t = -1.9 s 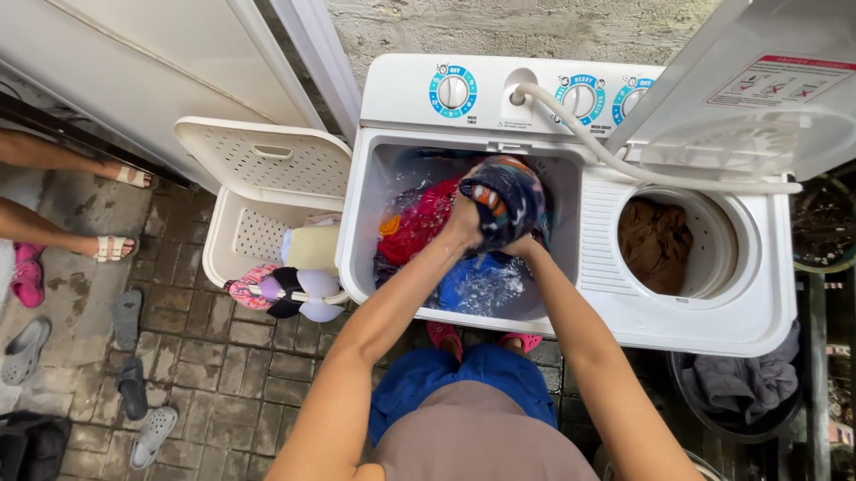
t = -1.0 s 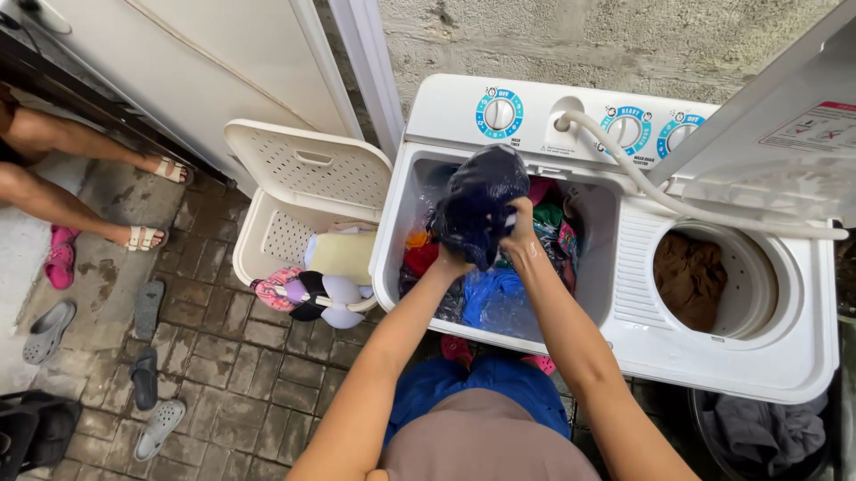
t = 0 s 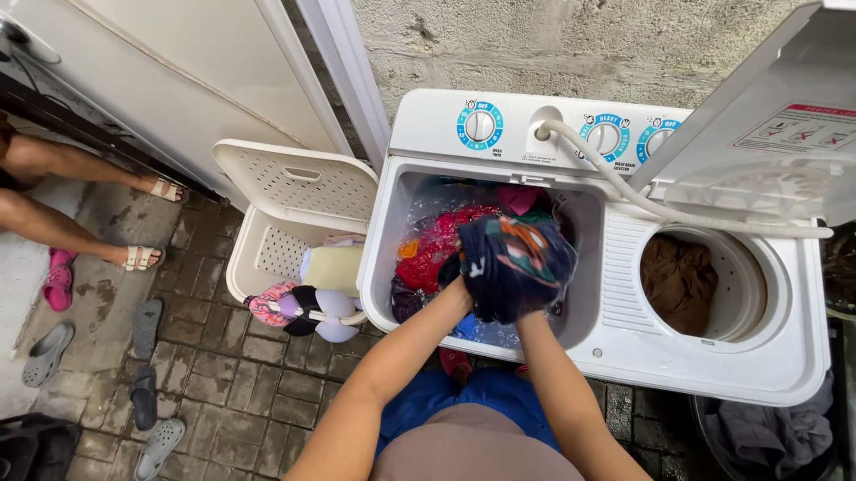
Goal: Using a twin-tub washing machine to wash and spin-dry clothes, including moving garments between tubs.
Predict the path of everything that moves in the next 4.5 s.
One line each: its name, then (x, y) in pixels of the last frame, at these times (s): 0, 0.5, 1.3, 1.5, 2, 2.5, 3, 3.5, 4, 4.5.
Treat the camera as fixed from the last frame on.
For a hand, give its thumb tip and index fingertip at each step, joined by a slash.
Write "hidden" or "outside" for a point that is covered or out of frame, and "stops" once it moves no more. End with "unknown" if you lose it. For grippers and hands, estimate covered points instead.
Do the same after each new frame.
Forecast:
navy patterned garment: (515, 265) (499, 239) (499, 244) (486, 231) (493, 249) (501, 273) (504, 306) (679, 293) (726, 299) (715, 306)
left hand: (487, 206)/(501, 201) (505, 229)/(514, 224) (490, 231)/(497, 221) (476, 212)/(495, 206) (476, 223)/(499, 220) (541, 269)/(542, 282) (527, 288)/(515, 281) (607, 238)/(624, 247) (648, 272)/(658, 257) (650, 283)/(665, 272)
right hand: (531, 236)/(496, 225) (499, 236)/(452, 244) (546, 213)/(508, 209) (562, 223)/(525, 218) (555, 214)/(507, 208) (484, 300)/(495, 279) (469, 348)/(467, 330) (770, 295)/(730, 290) (786, 281)/(784, 277) (737, 280)/(744, 298)

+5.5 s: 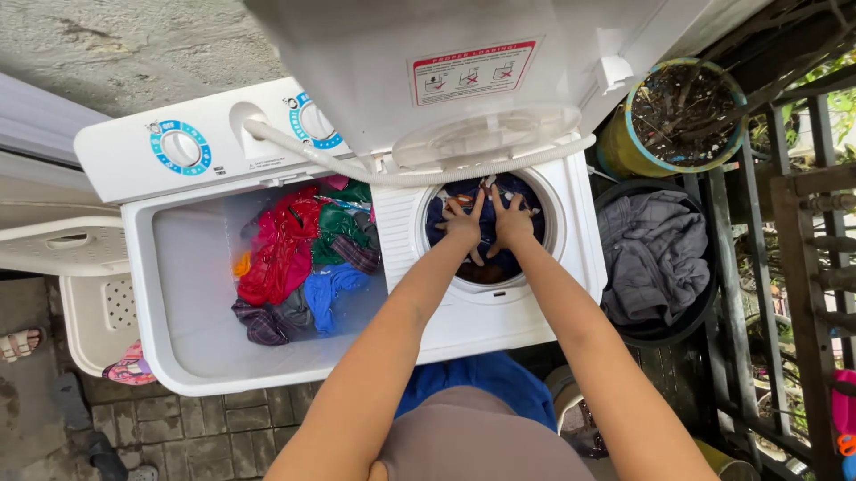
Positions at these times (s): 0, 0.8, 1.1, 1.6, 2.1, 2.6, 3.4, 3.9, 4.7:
left hand: (478, 261)/(480, 188) (463, 238)/(472, 188) (465, 202)/(463, 193) (476, 230)/(472, 186) (481, 247)/(466, 198) (420, 255)/(420, 232) (245, 292)/(236, 265) (336, 258)/(338, 223) (384, 212)/(378, 179)
right hand: (489, 259)/(495, 184) (491, 245)/(490, 181) (512, 213)/(507, 182) (498, 243)/(506, 189) (492, 254)/(506, 201) (436, 222)/(451, 198) (277, 279)/(283, 255) (377, 256)/(388, 228) (409, 229)/(417, 202)

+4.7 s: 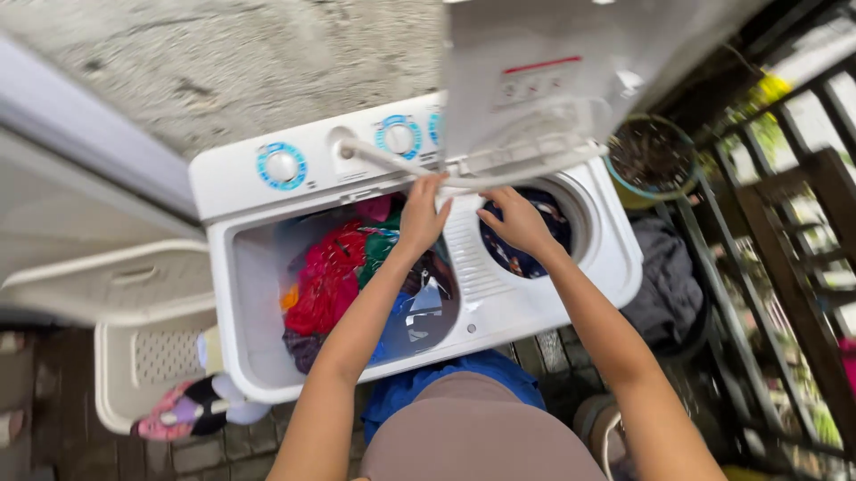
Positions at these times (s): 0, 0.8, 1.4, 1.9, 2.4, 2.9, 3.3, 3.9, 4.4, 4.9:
white inlet hose: (468, 182) (493, 183) (490, 177) (488, 174) (446, 189) (443, 182) (556, 206) (839, 177) (824, 201) (702, 160)
left hand: (453, 206)/(450, 178) (345, 159)/(336, 146) (342, 150)/(332, 143) (339, 148)/(331, 136) (345, 134)/(340, 117) (363, 143)/(367, 119) (522, 154)/(531, 142) (655, 224)/(663, 211) (672, 220)/(685, 206) (653, 234)/(668, 220)
right hand: (477, 216)/(480, 196) (348, 155)/(339, 142) (345, 151)/(334, 135) (345, 149)/(343, 134) (353, 134)/(360, 119) (377, 157)/(379, 153) (540, 164)/(529, 164) (795, 203)/(786, 192) (732, 283)/(718, 279) (675, 221)/(665, 216)

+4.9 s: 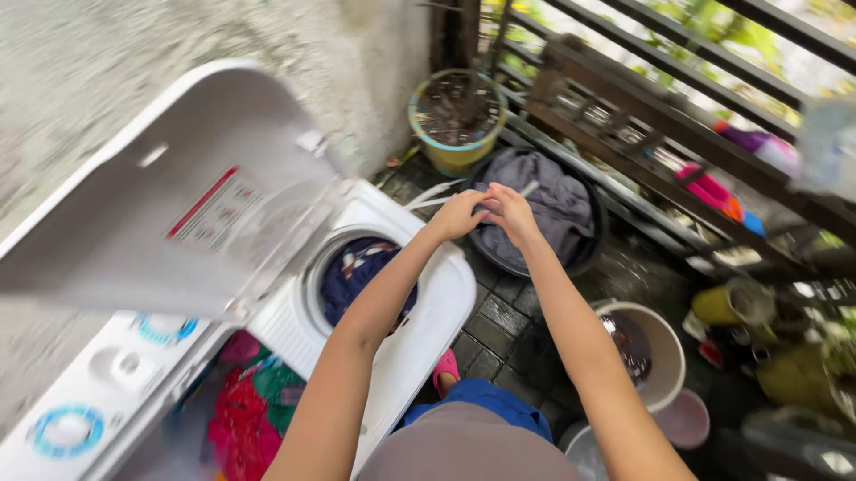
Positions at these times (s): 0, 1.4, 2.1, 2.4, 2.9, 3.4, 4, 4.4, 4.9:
left hand: (485, 216)/(490, 195) (463, 313)/(471, 278) (579, 403)/(623, 372) (590, 402)/(635, 367) (560, 384)/(596, 351) (508, 387)/(541, 356) (333, 334)/(310, 302) outside outside
right hand: (497, 189)/(490, 185) (465, 291)/(487, 260) (591, 392)/(636, 389) (603, 393)/(650, 390) (603, 422)/(649, 417) (580, 446)/(615, 437) (413, 354)/(422, 309) (306, 442)/(288, 400) outside/(242, 457)

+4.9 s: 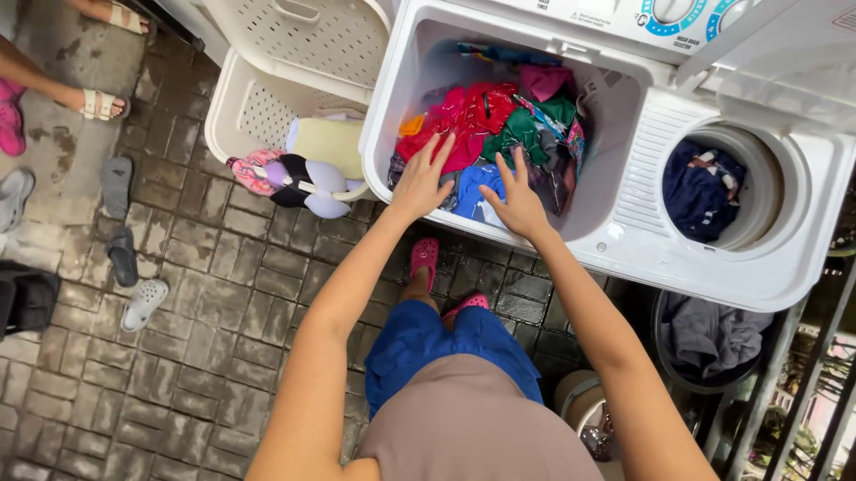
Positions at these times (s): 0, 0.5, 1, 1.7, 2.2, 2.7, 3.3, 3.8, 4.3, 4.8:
white spin tub lid: (796, 53) (796, 53) (796, 53) (796, 53) (796, 53) (796, 53) outside (760, 178) (783, 199) (783, 199)
left hand: (451, 180)/(448, 131) (460, 183)/(466, 134) (459, 176)/(465, 123) (619, 184)/(648, 150) (738, 127)/(778, 80) (744, 80)/(758, 19) (732, 57)/(752, 10) (655, 171)/(670, 150) (605, 155)/(623, 117) (608, 112)/(615, 75)
right hand: (483, 189)/(501, 152) (458, 171)/(477, 139) (460, 164)/(473, 145) (646, 203)/(664, 171) (698, 200)/(711, 174) (753, 158)/(783, 138) outside (705, 270)/(707, 264) (638, 172)/(661, 154) (682, 90)/(696, 51)

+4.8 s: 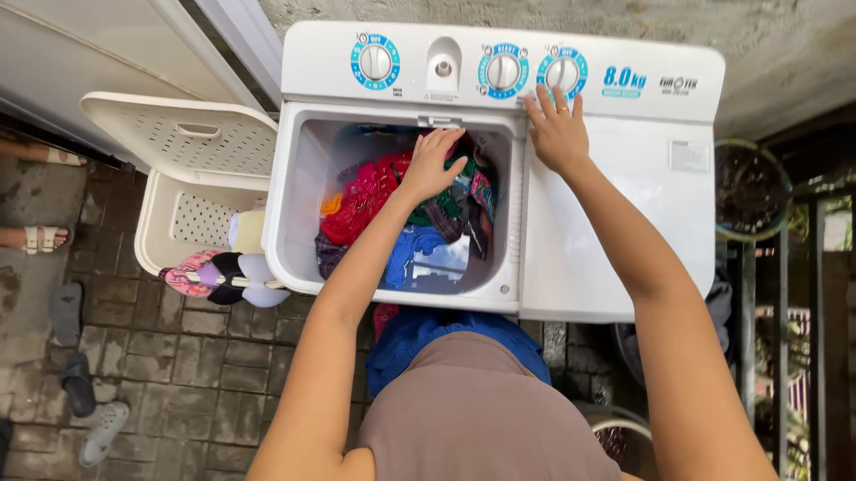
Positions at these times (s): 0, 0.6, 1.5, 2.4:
white spin timer knob: (562, 73) (562, 68) (534, 83) (532, 72)
left hand: (465, 162)/(462, 130) (527, 121)/(534, 86) (515, 104)/(519, 84) (474, 95)/(476, 73)
right hand: (529, 132)/(529, 99) (552, 89)/(554, 82) (542, 86)/(518, 94) (534, 61)/(504, 61)

